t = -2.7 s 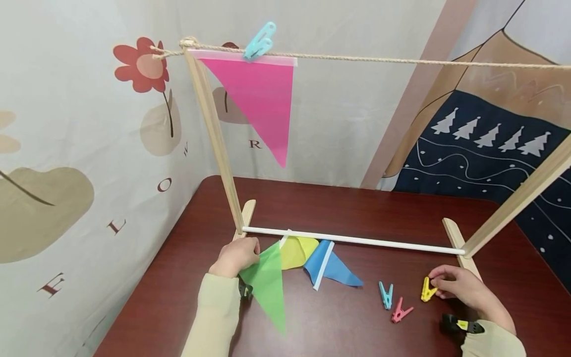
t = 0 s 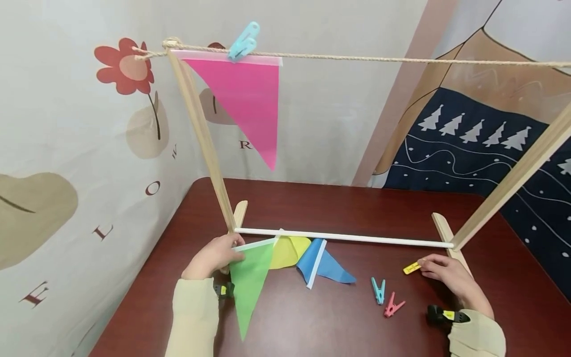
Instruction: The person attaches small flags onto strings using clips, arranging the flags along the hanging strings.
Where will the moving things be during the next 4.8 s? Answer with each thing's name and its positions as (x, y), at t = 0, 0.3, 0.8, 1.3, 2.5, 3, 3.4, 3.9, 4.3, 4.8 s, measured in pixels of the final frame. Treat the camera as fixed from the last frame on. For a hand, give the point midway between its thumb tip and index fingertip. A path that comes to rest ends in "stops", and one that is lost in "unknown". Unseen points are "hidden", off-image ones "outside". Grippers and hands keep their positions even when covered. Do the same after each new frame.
green triangular flag: (251, 277) (251, 277) (251, 279) (252, 279) (245, 273) (245, 275) (249, 271) (251, 275) (258, 280) (265, 279)
yellow plastic clip: (412, 268) (410, 265) (409, 262) (409, 258) (410, 257) (411, 256) (411, 256) (412, 255) (412, 254) (406, 252)
left hand: (236, 254) (237, 257) (232, 252) (231, 254) (229, 242) (228, 246) (232, 245) (236, 249) (242, 252) (250, 251)

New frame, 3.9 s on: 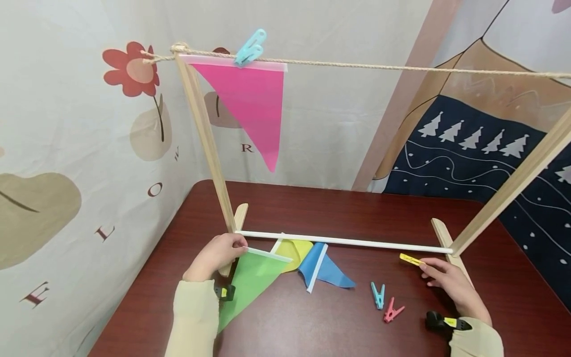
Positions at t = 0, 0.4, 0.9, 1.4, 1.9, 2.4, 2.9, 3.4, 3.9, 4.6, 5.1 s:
green triangular flag: (252, 278) (258, 282) (265, 281) (268, 279) (271, 278) (281, 257) (279, 245) (273, 239) (290, 248) (289, 245) (295, 240)
yellow plastic clip: (411, 260) (412, 258) (405, 256) (404, 256) (402, 256) (397, 254) (392, 248) (397, 233) (387, 227) (380, 222) (362, 224)
left hand: (237, 252) (243, 254) (251, 254) (256, 252) (259, 250) (253, 235) (252, 234) (250, 227) (257, 230) (263, 231) (261, 223)
right hand: (413, 264) (415, 262) (409, 261) (406, 260) (404, 261) (401, 255) (397, 250) (402, 240) (390, 232) (383, 226) (363, 228)

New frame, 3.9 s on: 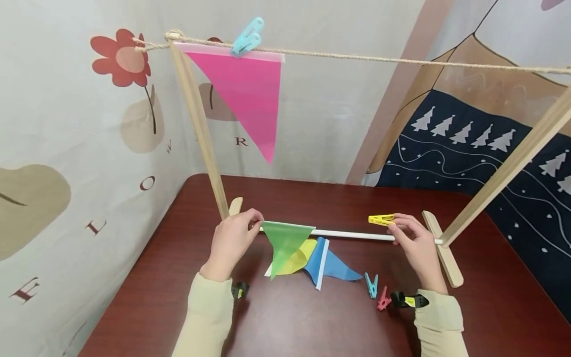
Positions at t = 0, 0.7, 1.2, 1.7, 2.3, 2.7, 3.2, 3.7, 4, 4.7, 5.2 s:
green triangular flag: (285, 242) (285, 238) (291, 233) (289, 214) (287, 193) (287, 183) (308, 170) (311, 152) (313, 150) (319, 139) (325, 128)
yellow plastic clip: (381, 220) (374, 215) (356, 217) (347, 218) (344, 213) (344, 208) (349, 202) (351, 193) (351, 186) (356, 159) (362, 138)
left hand: (253, 224) (258, 225) (257, 217) (253, 201) (247, 174) (251, 160) (264, 146) (269, 128) (272, 121) (277, 108) (282, 93)
right hand: (383, 225) (377, 219) (358, 221) (347, 221) (344, 220) (344, 214) (348, 206) (351, 196) (351, 191) (360, 164) (368, 141)

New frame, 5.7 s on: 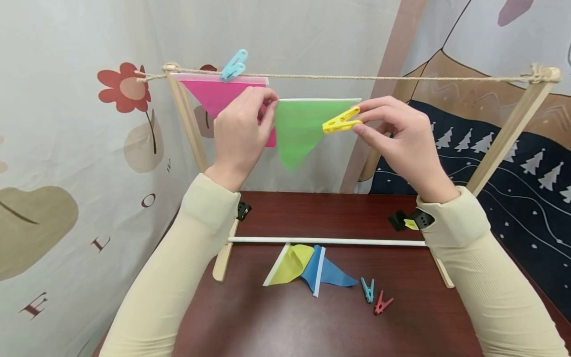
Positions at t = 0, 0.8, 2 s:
green triangular flag: (305, 126) (300, 113) (299, 111)
yellow plastic clip: (341, 121) (339, 92) (335, 73)
left hand: (267, 99) (264, 85) (263, 81)
right hand: (348, 125) (348, 92) (342, 72)

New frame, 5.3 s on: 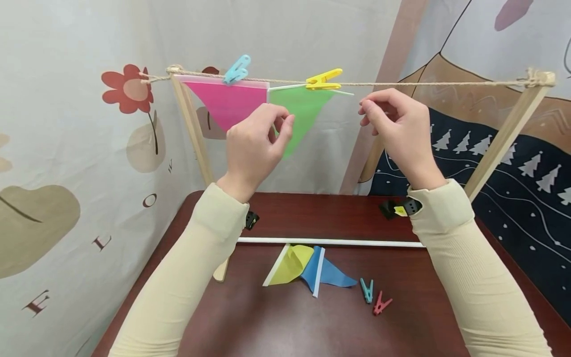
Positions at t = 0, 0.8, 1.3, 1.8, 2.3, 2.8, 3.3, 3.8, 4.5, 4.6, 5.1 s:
left hand: (281, 119) (282, 142) (282, 156) (287, 171) (276, 177) (263, 189) (246, 197) (246, 207) (249, 216) (249, 217) (251, 222)
right hand: (356, 102) (362, 133) (362, 157) (370, 177) (377, 191) (382, 200) (393, 208) (396, 217) (394, 231) (393, 233) (389, 238)

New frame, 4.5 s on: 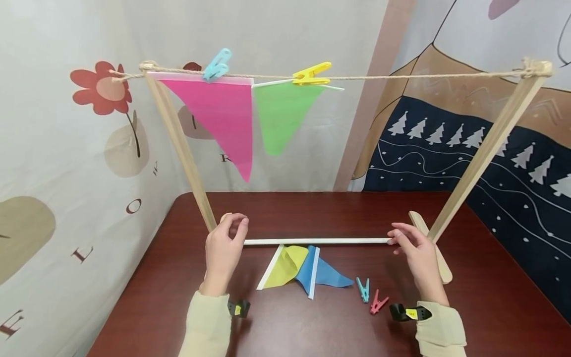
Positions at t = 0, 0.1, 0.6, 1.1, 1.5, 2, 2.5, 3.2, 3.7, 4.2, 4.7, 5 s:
yellow triangular flag: (284, 266) (284, 266) (284, 266) (284, 266) (284, 266) (284, 266) (284, 266) (285, 265) (276, 267) (274, 272) stops
left hand: (238, 220) (239, 221) (241, 226) (244, 231) (246, 236) (251, 251) (260, 259) (261, 267) (249, 267) (246, 269) (245, 264) (245, 265)
right hand: (389, 230) (388, 232) (384, 236) (379, 240) (371, 242) (365, 250) (363, 259) (353, 269) (353, 274) (354, 275) (355, 269) (357, 268)

